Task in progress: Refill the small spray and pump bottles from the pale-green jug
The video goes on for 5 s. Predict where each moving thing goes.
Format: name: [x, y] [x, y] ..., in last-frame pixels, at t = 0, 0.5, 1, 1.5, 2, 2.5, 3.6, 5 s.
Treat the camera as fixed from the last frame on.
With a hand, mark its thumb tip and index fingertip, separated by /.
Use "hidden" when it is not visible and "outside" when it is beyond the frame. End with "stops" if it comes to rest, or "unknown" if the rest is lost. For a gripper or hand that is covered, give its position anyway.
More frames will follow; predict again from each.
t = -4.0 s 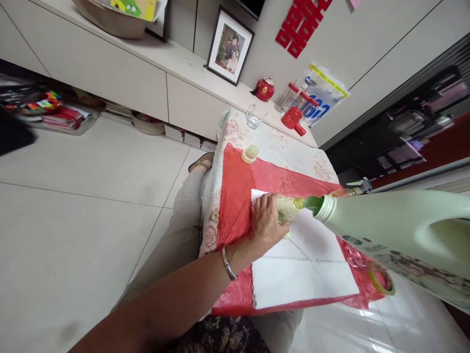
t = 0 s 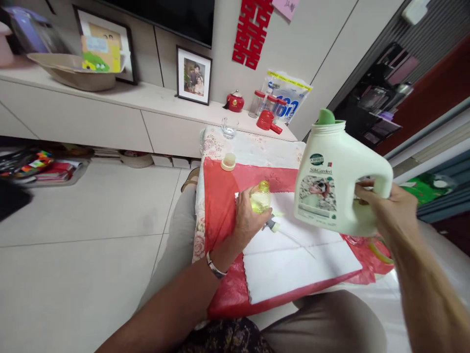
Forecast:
pale-green detergent jug: [336, 182] [307, 175] [316, 173] stops
yellow translucent spray bottle: [260, 199] [259, 196] [257, 198] [260, 200] [262, 202] [279, 219] [300, 228] [300, 228]
grey and pale-green trigger spray head with tube: [272, 225] [272, 225] [272, 225] [272, 225] [286, 221] [334, 203] [354, 190] [299, 196]
left hand: [267, 209]/[256, 189] [270, 203]/[254, 185] [266, 200]/[253, 186] [268, 203]/[256, 190] [271, 205]/[259, 192] [291, 232]/[279, 204] [355, 204]/[336, 190] [302, 209]/[291, 197]
right hand: [356, 189]/[358, 185] [309, 187]/[310, 186] [316, 211]/[318, 204] [287, 221]/[277, 221] [295, 215]/[289, 213] [346, 207]/[346, 204] [376, 219]/[386, 209] [295, 215]/[292, 205]

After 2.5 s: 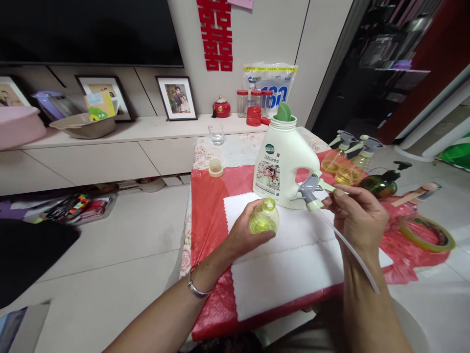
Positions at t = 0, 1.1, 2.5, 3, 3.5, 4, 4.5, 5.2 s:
yellow translucent spray bottle: [264, 219] [268, 228] [268, 228] [269, 228] [271, 228] [268, 229] [267, 224] [271, 225]
grey and pale-green trigger spray head with tube: [311, 189] [295, 170] [268, 190] [273, 192] [272, 191] [271, 193] [275, 195] [272, 193]
left hand: [276, 232]/[264, 201] [309, 188]/[296, 174] [275, 204]/[266, 192] [269, 206]/[269, 193] [267, 207]/[261, 195] [259, 207]/[261, 195] [271, 213]/[267, 197] [274, 207]/[263, 198]
right hand: [334, 191]/[337, 187] [359, 200]/[370, 184] [273, 211]/[270, 201] [272, 211]/[269, 202] [271, 208]/[263, 200] [266, 210]/[265, 201] [263, 213]/[266, 204] [281, 210]/[274, 196]

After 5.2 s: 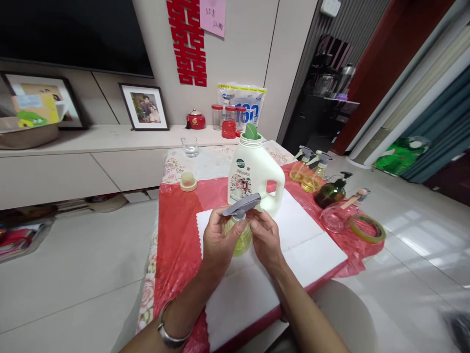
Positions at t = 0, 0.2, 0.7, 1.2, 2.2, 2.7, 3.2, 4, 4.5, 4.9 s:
left hand: [244, 220]/[235, 211] [244, 219]/[236, 211] [245, 223]/[236, 213] [243, 223]/[238, 214] [237, 224]/[236, 213] [244, 230]/[236, 215] [240, 224]/[234, 211] [232, 220]/[234, 217] [232, 223]/[235, 215] [238, 224]/[232, 214]
right hand: [251, 222]/[246, 208] [258, 214]/[254, 207] [256, 219]/[255, 215] [260, 211]/[249, 215] [240, 226]/[240, 212] [238, 228]/[245, 219] [248, 220]/[243, 217] [237, 227]/[241, 213] [237, 227]/[242, 215] [237, 230]/[235, 210]

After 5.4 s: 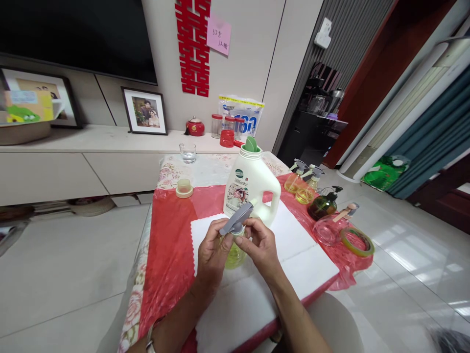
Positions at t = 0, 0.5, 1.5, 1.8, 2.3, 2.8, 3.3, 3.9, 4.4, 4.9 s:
yellow translucent spray bottle: [234, 254] [233, 254] [233, 255] [234, 255] [233, 255] [233, 254] [234, 255] [247, 249] [249, 242] [259, 259]
grey and pale-green trigger spray head with tube: [237, 219] [239, 219] [241, 224] [241, 227] [237, 229] [233, 226] [233, 225] [267, 212] [270, 210] [295, 241]
left hand: [231, 234]/[231, 223] [227, 232]/[230, 220] [228, 235]/[232, 224] [226, 234]/[233, 224] [230, 236]/[234, 224] [228, 235]/[230, 222] [228, 234]/[231, 222] [236, 231]/[247, 226] [231, 230]/[246, 229] [246, 242]/[259, 244]
right hand: [236, 237]/[239, 226] [234, 237]/[232, 226] [234, 244]/[231, 225] [236, 240]/[232, 228] [240, 239]/[231, 228] [235, 242]/[232, 223] [237, 238]/[232, 227] [264, 229]/[257, 217] [280, 229]/[285, 206] [289, 245]/[283, 237]

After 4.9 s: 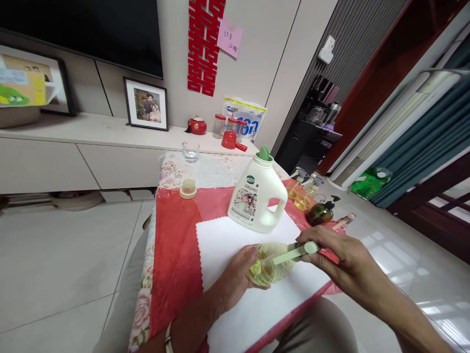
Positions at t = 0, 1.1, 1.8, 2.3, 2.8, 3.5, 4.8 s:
yellow translucent spray bottle: [269, 264] [305, 206] stops
grey and pale-green trigger spray head with tube: [306, 248] [318, 187] [315, 183] [315, 183] [315, 185] [317, 191] [317, 191]
left hand: [258, 247]/[266, 249] [264, 256]/[267, 252] [264, 254]/[267, 251] [264, 255]/[267, 251] [264, 254]/[267, 251] [261, 249]/[264, 246] [239, 242]/[227, 213]
right hand: [306, 253]/[299, 244] [313, 193]/[321, 192] [317, 192]/[321, 190] [315, 192]/[321, 190] [314, 194]/[318, 188] [323, 200]/[320, 189] [264, 240]/[276, 217]

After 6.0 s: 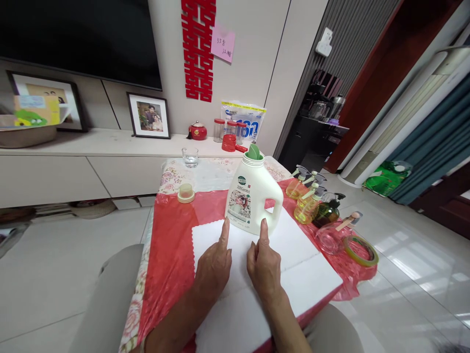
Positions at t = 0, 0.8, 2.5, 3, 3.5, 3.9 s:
pale-green detergent jug: [252, 194] [252, 194] [255, 209] [255, 211] [256, 205] [257, 207]
pink translucent spray bottle: [333, 236] [333, 236] [333, 236] [332, 234] [307, 248] [277, 264]
left hand: [224, 250]/[223, 219] [228, 249]/[225, 217] [253, 241]/[222, 210] [248, 249]/[226, 221] [244, 239]/[229, 206] [233, 239]/[231, 228]
right hand: [258, 244]/[265, 222] [257, 243]/[266, 221] [344, 237]/[373, 238] [321, 234]/[361, 228] unknown

